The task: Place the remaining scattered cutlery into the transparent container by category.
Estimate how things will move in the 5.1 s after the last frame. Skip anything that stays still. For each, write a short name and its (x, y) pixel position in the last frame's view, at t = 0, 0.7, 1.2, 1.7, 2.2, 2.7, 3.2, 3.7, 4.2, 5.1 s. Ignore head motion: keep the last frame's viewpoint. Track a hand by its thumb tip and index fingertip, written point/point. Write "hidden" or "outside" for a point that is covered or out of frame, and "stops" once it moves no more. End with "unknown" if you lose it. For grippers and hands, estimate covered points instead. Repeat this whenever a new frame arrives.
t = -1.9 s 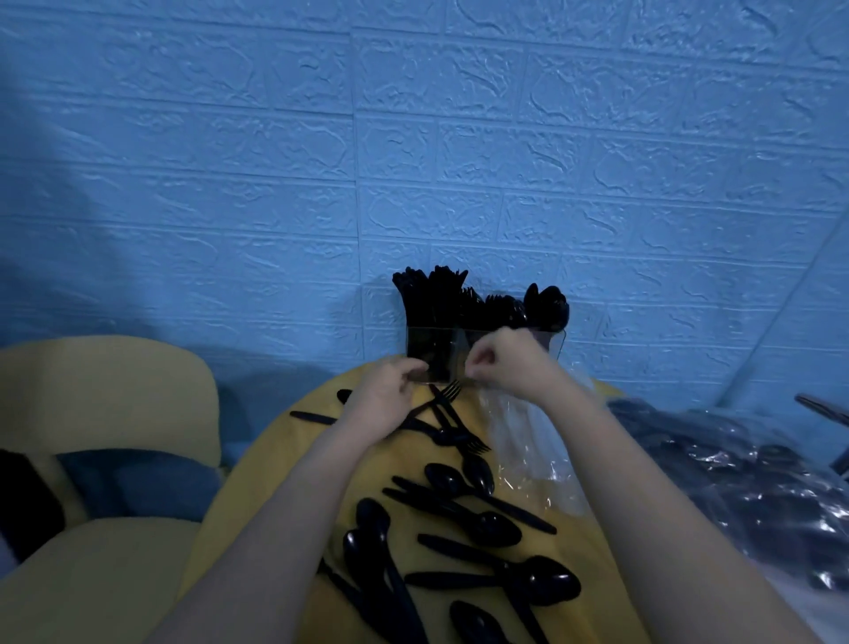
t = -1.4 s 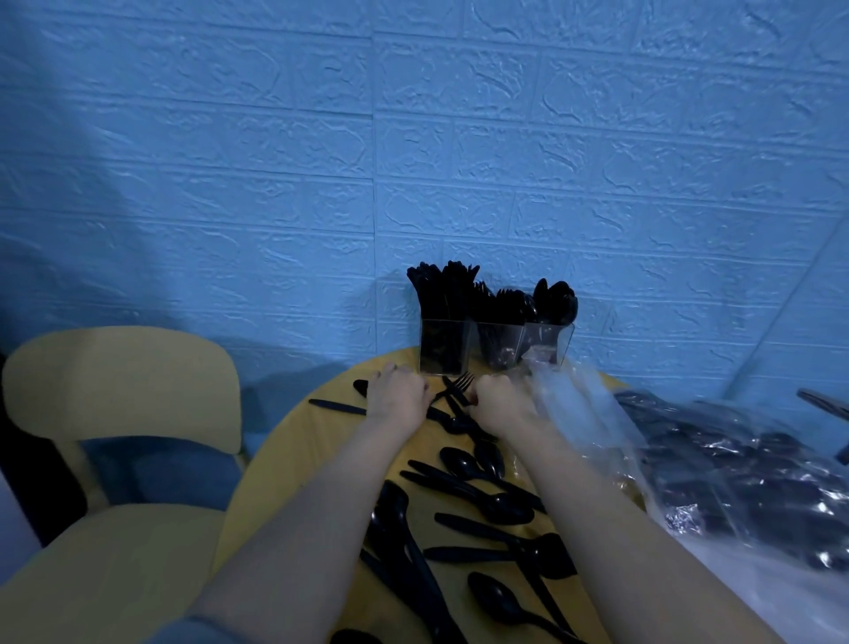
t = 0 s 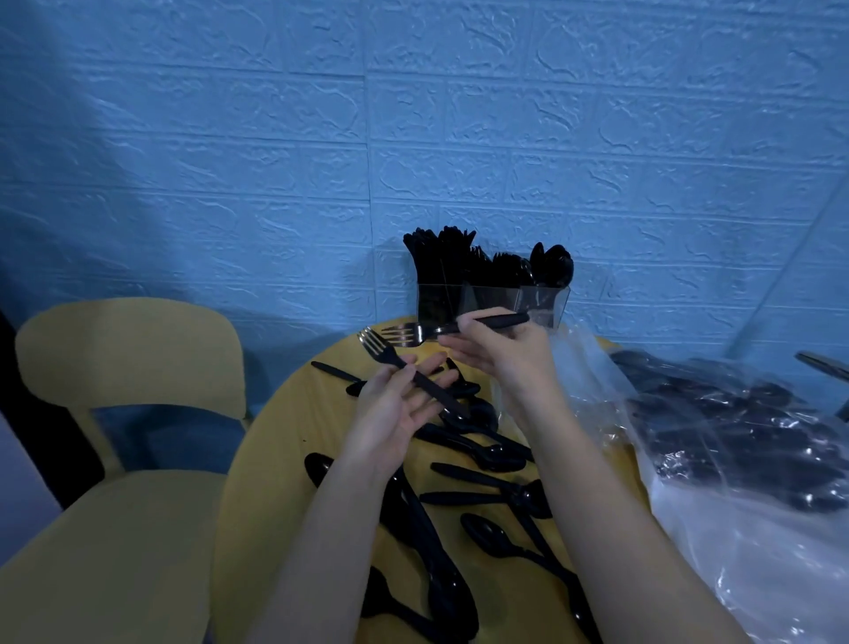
black plastic fork: (414, 374) (398, 370) (303, 375) (314, 374) (349, 373) (364, 371) (367, 379) stops
black plastic fork: (458, 327) (400, 365) (303, 375) (310, 373) (343, 374) (356, 374) (361, 382) stops
black plastic fork: (348, 376) (348, 376) (348, 376) (367, 362) (421, 317) (371, 375) (372, 381) stops
black plastic spoon: (464, 446) (464, 446) (464, 446) (464, 446) (464, 446) (464, 446) (464, 446) (475, 411) (459, 449) (459, 449)
black plastic spoon: (490, 434) (490, 434) (490, 434) (490, 434) (490, 434) (490, 434) (490, 434) (490, 434) (493, 433) (471, 444)
left hand: (413, 360)/(424, 356) (406, 350)/(417, 341) (298, 350)/(319, 344) (308, 352)/(325, 344) (348, 356)/(362, 351) (358, 361)/(377, 351) (368, 368)/(384, 361) (372, 373)/(389, 362) stops
right hand: (459, 320)/(457, 322) (412, 370)/(414, 370) (392, 356)/(390, 356) (350, 358)/(357, 354) (433, 313)/(434, 308) (376, 375)/(376, 379) (482, 438)/(494, 429) (488, 412)/(492, 395) (479, 412)/(488, 426) (490, 448)/(506, 441)

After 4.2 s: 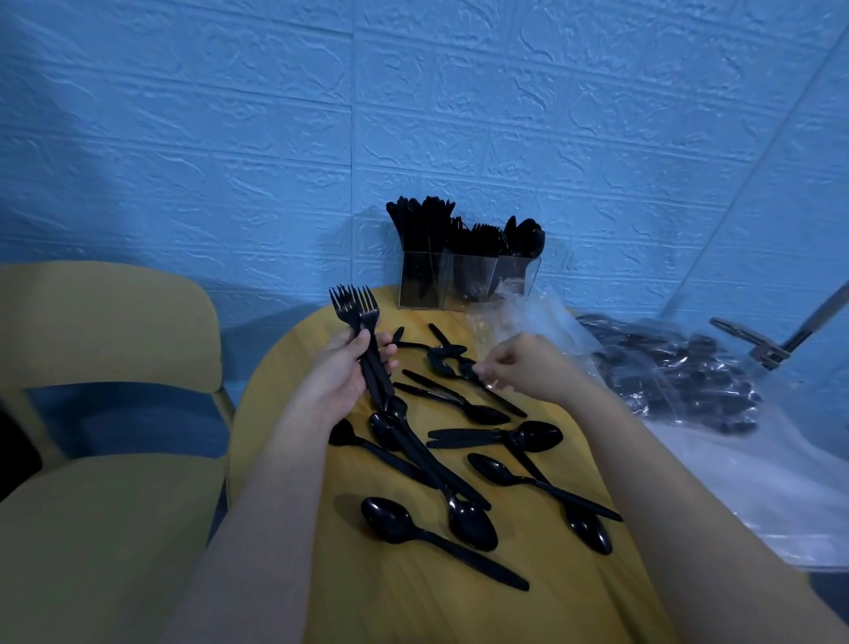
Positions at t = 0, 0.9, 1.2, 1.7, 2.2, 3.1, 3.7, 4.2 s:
black plastic fork: (361, 343) (361, 344) (368, 350) (384, 315) (458, 315) (525, 209) (493, 230) (489, 231)
black plastic fork: (365, 343) (366, 344) (376, 350) (391, 315) (458, 315) (527, 209) (495, 230) (491, 231)
black plastic fork: (374, 343) (379, 347) (392, 355) (418, 323) (490, 313) (544, 194) (510, 216) (506, 216)
black plastic spoon: (495, 434) (495, 434) (495, 434) (495, 412) (495, 412) hidden hidden hidden
black plastic spoon: (483, 386) (467, 395) hidden hidden hidden hidden hidden hidden
left hand: (372, 334)/(385, 324) (371, 337)/(385, 325) (381, 341)/(397, 331) (402, 307)/(418, 294) (477, 298)/(502, 304) (454, 272)/(465, 239) stops
right hand: (473, 367)/(480, 379) (486, 397)/(497, 391) (522, 436)/(520, 428) (503, 394)/(517, 392) (478, 269)/(485, 272) (538, 190)/(536, 196) (492, 212)/(493, 212) (488, 210)/(490, 216)

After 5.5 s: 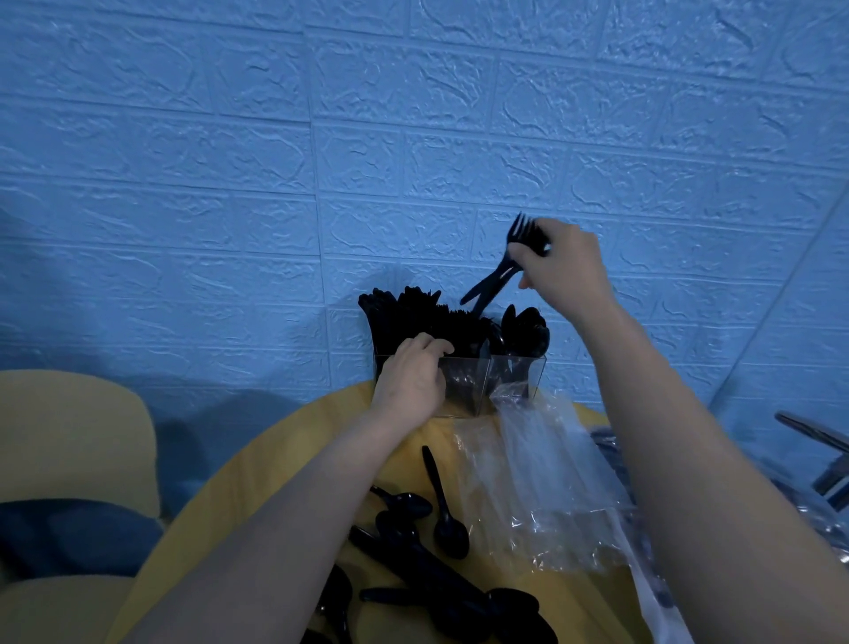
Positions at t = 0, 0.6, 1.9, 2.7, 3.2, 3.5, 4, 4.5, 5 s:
black plastic fork: (501, 268) (487, 305) hidden hidden hidden hidden hidden hidden hidden
black plastic fork: (504, 271) (490, 305) hidden hidden hidden hidden hidden hidden hidden
black plastic fork: (507, 272) (493, 305) hidden hidden hidden hidden hidden hidden hidden
left hand: (437, 362)/(451, 340) (478, 346)/(486, 340) (442, 369)/(461, 340) (360, 511)/(385, 487) outside outside outside outside outside
right hand: (517, 244)/(521, 254) (480, 296)/(487, 291) (461, 343)/(466, 281) (442, 556)/(434, 522) outside outside outside outside outside/(381, 625)

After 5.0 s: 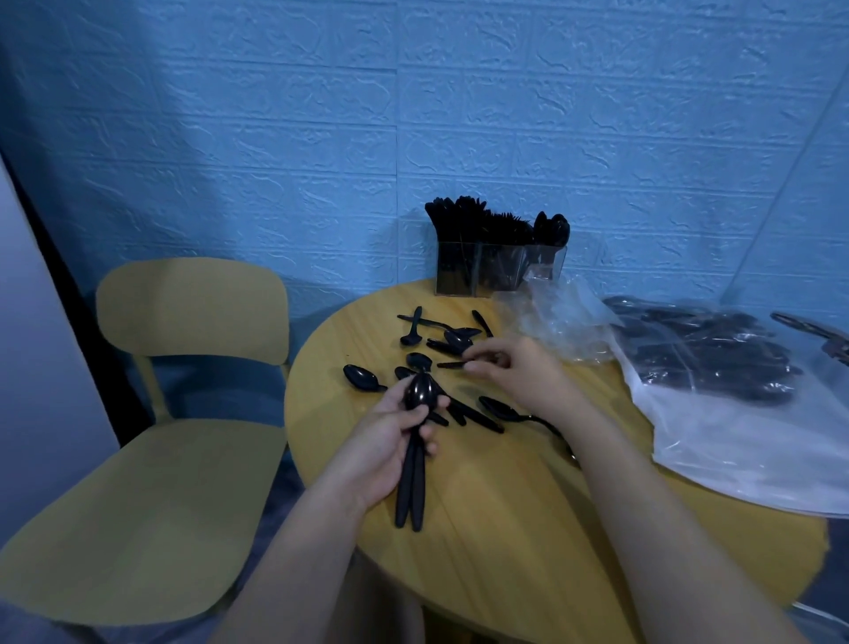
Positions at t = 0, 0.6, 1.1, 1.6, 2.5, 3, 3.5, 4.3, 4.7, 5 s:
black plastic spoon: (410, 451) (404, 450) (400, 449) (387, 444) (390, 449) (424, 454) (412, 464) (393, 451) (325, 399) (310, 385)
black plastic spoon: (419, 451) (413, 450) (409, 449) (393, 443) (394, 447) (428, 453) (417, 462) (392, 448) (323, 396) (308, 383)
black plastic spoon: (537, 420) (536, 410) (424, 429) (394, 443) (397, 446) (431, 452) (421, 461) (391, 445) (320, 392) (305, 378)
black plastic spoon: (432, 395) (432, 395) (438, 395) (442, 395) (403, 449) (435, 456) (426, 464) (393, 450) (324, 398) (309, 384)
black plastic spoon: hidden hidden hidden hidden hidden (561, 426) (517, 410) (394, 443) (321, 394) (307, 381)
left hand: (435, 407)/(442, 376) (411, 384)/(432, 380) (401, 375)/(428, 369) (387, 385)/(394, 367) (404, 389)/(408, 375) (434, 389)/(444, 391) (426, 389)/(456, 402) (400, 379)/(429, 388) (333, 374)/(355, 377) (313, 358)/(335, 364)
right hand: (462, 362)/(456, 350) (494, 355)/(497, 360) (400, 362)/(401, 360) (402, 371)/(400, 369) (490, 397)/(494, 388) (580, 431)/(578, 423) (553, 366)/(547, 363) (394, 391)/(391, 382) (357, 357)/(359, 356) (367, 361)/(368, 357)

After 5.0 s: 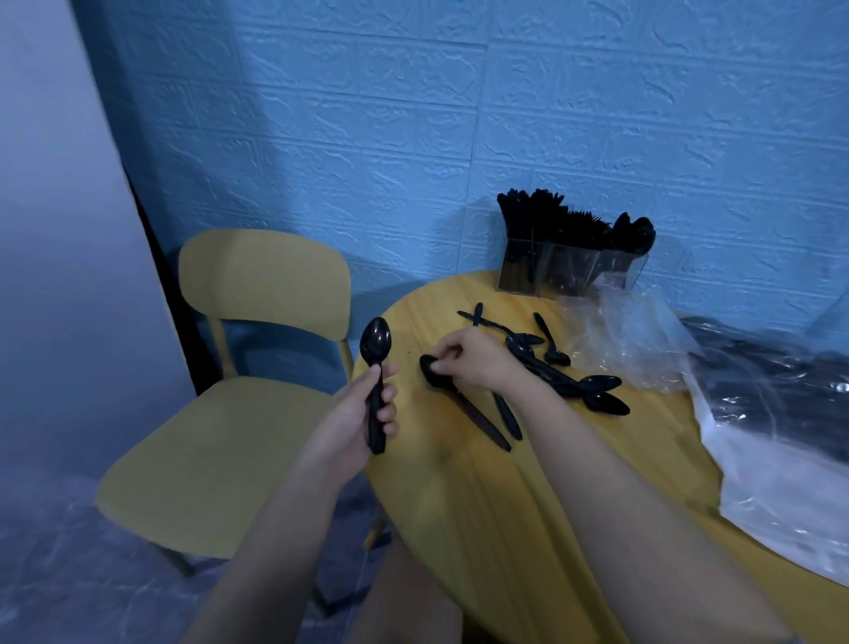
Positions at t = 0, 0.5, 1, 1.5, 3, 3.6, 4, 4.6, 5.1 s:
black plastic spoon: (375, 385) (469, 371) (440, 352) (453, 357) (460, 364) (455, 362) (447, 356) (457, 356) (566, 323)
black plastic spoon: (375, 385) (469, 371) (440, 352) (453, 357) (460, 364) (455, 362) (447, 356) (457, 356) (566, 323)
black plastic spoon: (375, 385) (469, 371) (440, 352) (453, 357) (460, 364) (455, 362) (447, 356) (457, 356) (566, 323)
black plastic spoon: (375, 385) (469, 371) (440, 352) (453, 357) (460, 364) (455, 362) (447, 356) (457, 356) (566, 323)
black plastic spoon: (375, 385) (469, 371) (440, 352) (453, 357) (460, 364) (455, 362) (447, 356) (457, 356) (566, 323)
black plastic spoon: (463, 401) (473, 363) (441, 351) (455, 356) (462, 363) (457, 361) (448, 355) (458, 355) (568, 321)
black plastic spoon: (501, 405) (501, 405) (497, 394) (509, 329) (471, 360) (462, 357) (450, 350) (462, 350) (583, 312)
black plastic spoon: hidden hidden hidden hidden (542, 356) (461, 362) (446, 358) (456, 357) (564, 324)
black plastic spoon: (475, 325) (475, 325) (475, 325) (475, 325) (475, 325) (475, 325) (475, 329) (489, 328) (566, 323)
left hand: (382, 363)/(402, 370) (480, 350)/(497, 358) (446, 332)/(461, 337) (464, 342)/(477, 346) (476, 348)/(483, 354) (464, 338)/(477, 349) (455, 338)/(467, 341) (468, 340)/(485, 341) (577, 292)/(591, 327)
right hand: (430, 365)/(430, 358) (478, 316)/(482, 313) (464, 367)/(481, 352) (496, 297)/(495, 297) (573, 308)/(561, 306) (508, 310)/(501, 306) (484, 330)/(458, 332) (487, 302)/(491, 300) (572, 281)/(556, 276)

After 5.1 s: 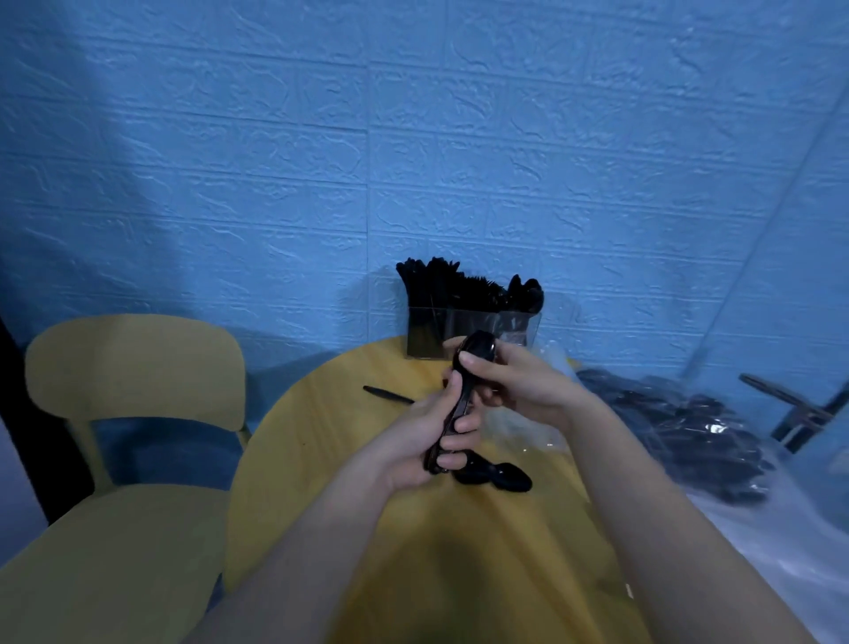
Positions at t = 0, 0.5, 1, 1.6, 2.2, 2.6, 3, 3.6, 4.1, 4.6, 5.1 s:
black plastic spoon: (456, 402) (563, 328) (557, 282) (545, 274) (522, 299) hidden hidden hidden hidden hidden hidden
black plastic spoon: (456, 402) (563, 328) (557, 282) (545, 274) (522, 299) hidden hidden hidden hidden hidden hidden
black plastic spoon: (456, 402) (563, 328) (557, 282) (545, 274) (522, 299) hidden hidden hidden hidden hidden hidden
black plastic spoon: (456, 402) (563, 328) (557, 282) (545, 274) (522, 299) hidden hidden hidden hidden hidden hidden
black plastic spoon: (456, 402) (563, 328) (557, 282) (545, 274) (522, 299) hidden hidden hidden hidden hidden hidden
black plastic spoon: (456, 402) (563, 328) (557, 282) (545, 274) (522, 299) hidden hidden hidden hidden hidden hidden
black plastic spoon: (456, 402) (563, 328) (557, 282) (545, 274) (522, 299) hidden hidden hidden hidden hidden hidden
black plastic spoon: (456, 402) (563, 328) (557, 282) (545, 274) (522, 299) hidden hidden hidden hidden hidden hidden
black plastic spoon: (456, 402) (568, 320) (562, 273) (551, 266) (527, 290) hidden hidden hidden hidden hidden hidden
black plastic spoon: (479, 462) (479, 462) (479, 462) (479, 462) (479, 462) (479, 462) (479, 462) (488, 419) (415, 434) (385, 432) (383, 421)
left hand: (463, 369)/(480, 405) (501, 328)/(513, 332) (512, 325)/(519, 302) (505, 319)/(517, 289) (505, 324)/(512, 313) (494, 324)/(510, 322) (447, 413)/(464, 403) (432, 442)/(447, 421) (425, 430)/(441, 421) (396, 424)/(410, 413) (394, 422)/(407, 406)
right hand: (456, 359)/(445, 351) (573, 302)/(581, 306) (566, 255)/(571, 257) (551, 247)/(559, 253) (516, 293)/(524, 273) (509, 306)/(514, 278) (501, 428)/(517, 435) (548, 417)/(534, 409) (473, 393)/(478, 383) (480, 460)/(485, 457) (505, 437)/(493, 434)

